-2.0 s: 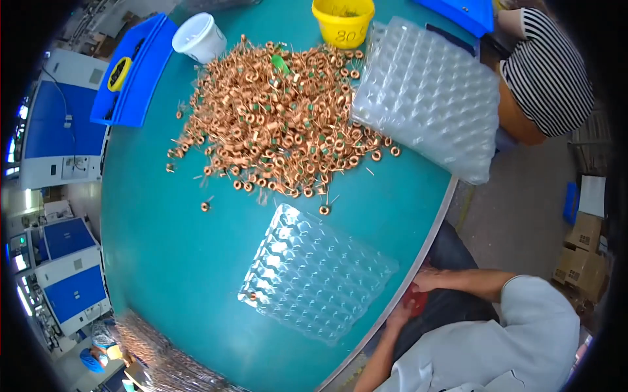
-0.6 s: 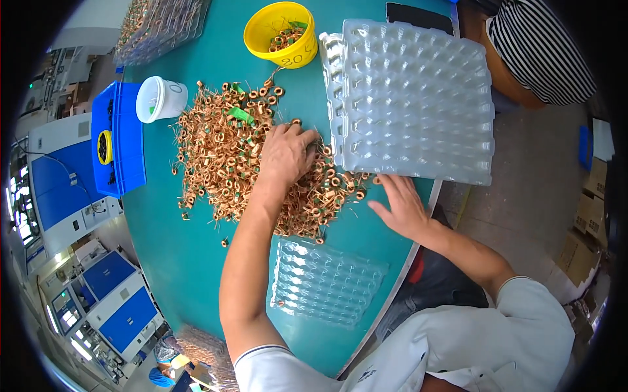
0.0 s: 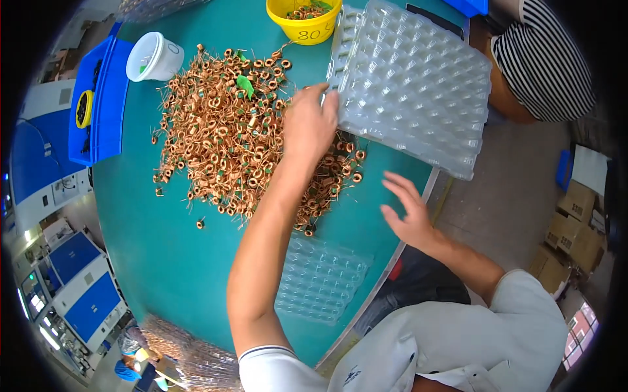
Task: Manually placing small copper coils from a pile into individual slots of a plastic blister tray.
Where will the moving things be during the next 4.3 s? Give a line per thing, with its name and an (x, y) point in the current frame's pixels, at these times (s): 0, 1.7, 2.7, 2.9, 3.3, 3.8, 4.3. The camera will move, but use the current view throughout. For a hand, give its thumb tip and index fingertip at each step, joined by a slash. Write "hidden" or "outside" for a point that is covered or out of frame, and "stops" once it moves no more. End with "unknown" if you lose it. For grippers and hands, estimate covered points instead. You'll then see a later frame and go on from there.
clear plastic blister tray: (320, 280) (320, 280) (320, 280) (312, 276) (289, 282) stops
clear plastic blister tray: (417, 83) (451, 81) (415, 105) (426, 106) stops
small copper coil: hidden hidden hidden hidden (354, 215) (374, 251) (388, 266)
left hand: (331, 96)/(325, 87) (370, 147)/(349, 120) (377, 261)/(374, 246) (361, 285)/(349, 274) (333, 301)/(319, 293) (366, 264)/(358, 259) (375, 271)/(376, 271)
right hand: (387, 204)/(391, 174) (501, 150)/(492, 143) (468, 163)/(468, 154) (441, 213)/(443, 201) (360, 221)/(355, 213) (375, 254)/(369, 248) (388, 269)/(384, 265)

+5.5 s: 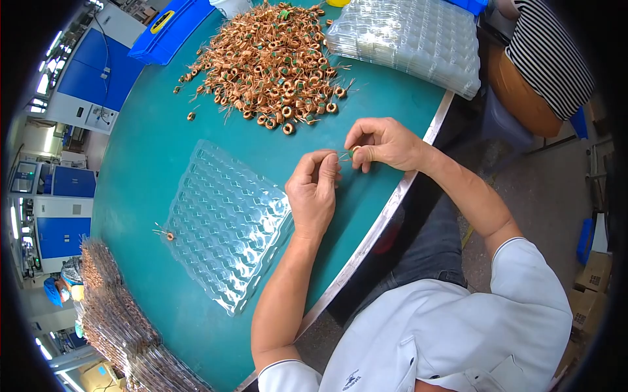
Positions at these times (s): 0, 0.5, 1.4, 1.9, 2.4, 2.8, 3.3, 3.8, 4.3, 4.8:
small copper coil: (355, 152) (353, 140) (360, 142) (362, 148) (349, 150) (236, 198) (167, 233) (160, 217) (167, 228) (167, 228)
small copper coil: hidden hidden hidden hidden hidden (321, 96) (328, 79) (342, 109) (340, 147) (338, 152)
left hand: (335, 157)/(330, 149) (323, 146)/(313, 133) (330, 134)/(324, 135) (351, 146)/(347, 137) (358, 151)/(353, 150) (338, 149)/(331, 145) (160, 227)/(160, 229) (165, 213)/(156, 212) (330, 156)/(338, 157) (323, 147)/(317, 144)
right hand: (352, 154)/(348, 148) (349, 146)/(347, 141) (358, 154)/(358, 138) (363, 155)/(355, 132) (346, 141)/(343, 137) (328, 106)/(325, 95) (335, 79)/(337, 73) (341, 112)/(335, 105) (340, 148)/(333, 141) (340, 155)/(336, 148)

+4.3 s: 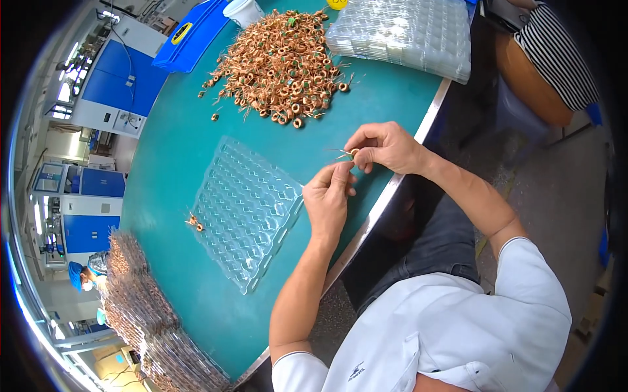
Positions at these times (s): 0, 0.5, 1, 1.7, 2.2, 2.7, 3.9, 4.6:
small copper coil: (354, 154) (353, 159) (357, 138) (361, 149) (360, 161) (365, 151) (361, 171) (354, 164)
left hand: (345, 163)/(353, 163) (338, 155)/(333, 151) (334, 156)/(323, 141) (349, 161)/(344, 156) (345, 161)/(342, 163) (361, 160)/(354, 146) (364, 170)/(362, 165) (342, 164)/(340, 159)
right hand: (354, 155)/(349, 149) (355, 161)/(350, 155) (358, 139)/(353, 135) (363, 142)/(352, 146) (359, 169)/(360, 161) (362, 160)/(361, 148) (444, 107)/(439, 106) (404, 255)/(404, 252)

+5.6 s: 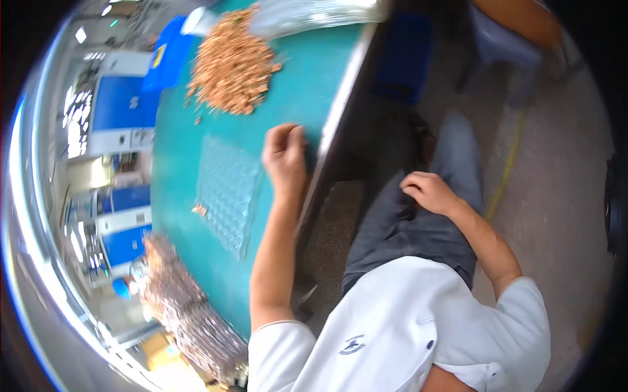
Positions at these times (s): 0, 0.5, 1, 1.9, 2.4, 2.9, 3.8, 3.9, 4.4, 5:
small copper coil: (221, 204) (200, 230) (200, 222) (206, 221) stops
small copper coil: hidden hidden (269, 66) (290, 46) (346, 145) (367, 130) (354, 156) (354, 156) (351, 161) (363, 157)
left hand: (295, 129)/(294, 130) (199, 228)/(201, 227) (196, 223)/(198, 223) (255, 196)/(243, 182) (331, 143)/(330, 142) (339, 155)/(331, 143) (339, 149)/(345, 147) (337, 147)/(344, 146) (332, 148)/(338, 153) (343, 155)/(336, 138)
right hand: (405, 189)/(403, 187) (316, 144)/(314, 136) (271, 73)/(271, 60) (284, 51)/(287, 47) (347, 144)/(343, 139) (367, 130)/(366, 122) (359, 159)/(357, 149) (355, 163)/(355, 152) (359, 159)/(355, 158) (363, 162)/(362, 149)

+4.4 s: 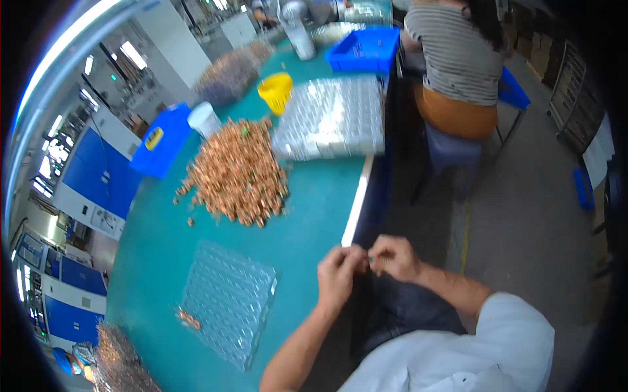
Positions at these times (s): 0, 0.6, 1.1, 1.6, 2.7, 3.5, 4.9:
small copper coil: (370, 259) (381, 253) (386, 252) (391, 251) (390, 251) (198, 333) (204, 329)
small copper coil: hidden hidden hidden hidden hidden (286, 205) (365, 267)
left hand: (356, 249)/(360, 254) (365, 253)/(364, 239) (371, 256)/(374, 253) (384, 261)/(369, 241) (379, 261)/(382, 260) (193, 331)/(192, 329) (350, 274)/(353, 270)
right hand: (373, 258)/(372, 256) (381, 257)/(377, 248) (382, 267)/(382, 254) (387, 257)/(389, 248) (388, 234)/(387, 238) (285, 206)/(289, 199) (363, 267)/(362, 266)

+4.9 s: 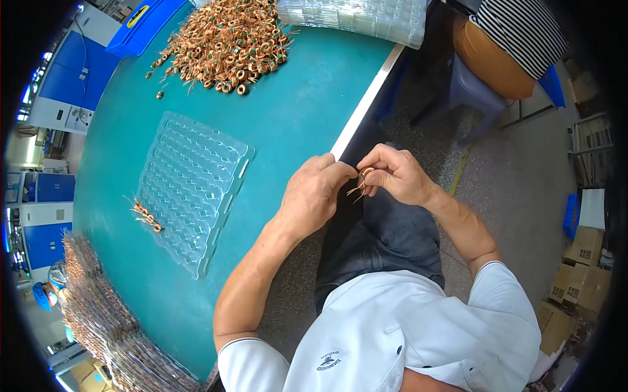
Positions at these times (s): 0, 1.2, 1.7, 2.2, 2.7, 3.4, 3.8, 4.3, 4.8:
small copper coil: (367, 173) (377, 177) (384, 171) (378, 183) (387, 179) (380, 193) (322, 185) (155, 247) (166, 232)
small copper coil: hidden hidden hidden hidden hidden hidden hidden (285, 51) (323, 97)
left hand: (345, 177)/(351, 173) (354, 181)/(358, 166) (368, 188)/(369, 165) (364, 184)/(366, 181) (378, 189)/(364, 164) (383, 200)/(382, 197) (325, 189)/(328, 181) (151, 244)/(152, 244) (163, 226)/(152, 222)
right hand: (365, 172)/(363, 170) (377, 182)/(375, 172) (383, 177)/(378, 163) (372, 194)/(377, 173) (376, 189)/(389, 174) (377, 181)/(379, 180) (324, 77)/(327, 76) (285, 55)/(291, 44) (318, 106)/(317, 97)

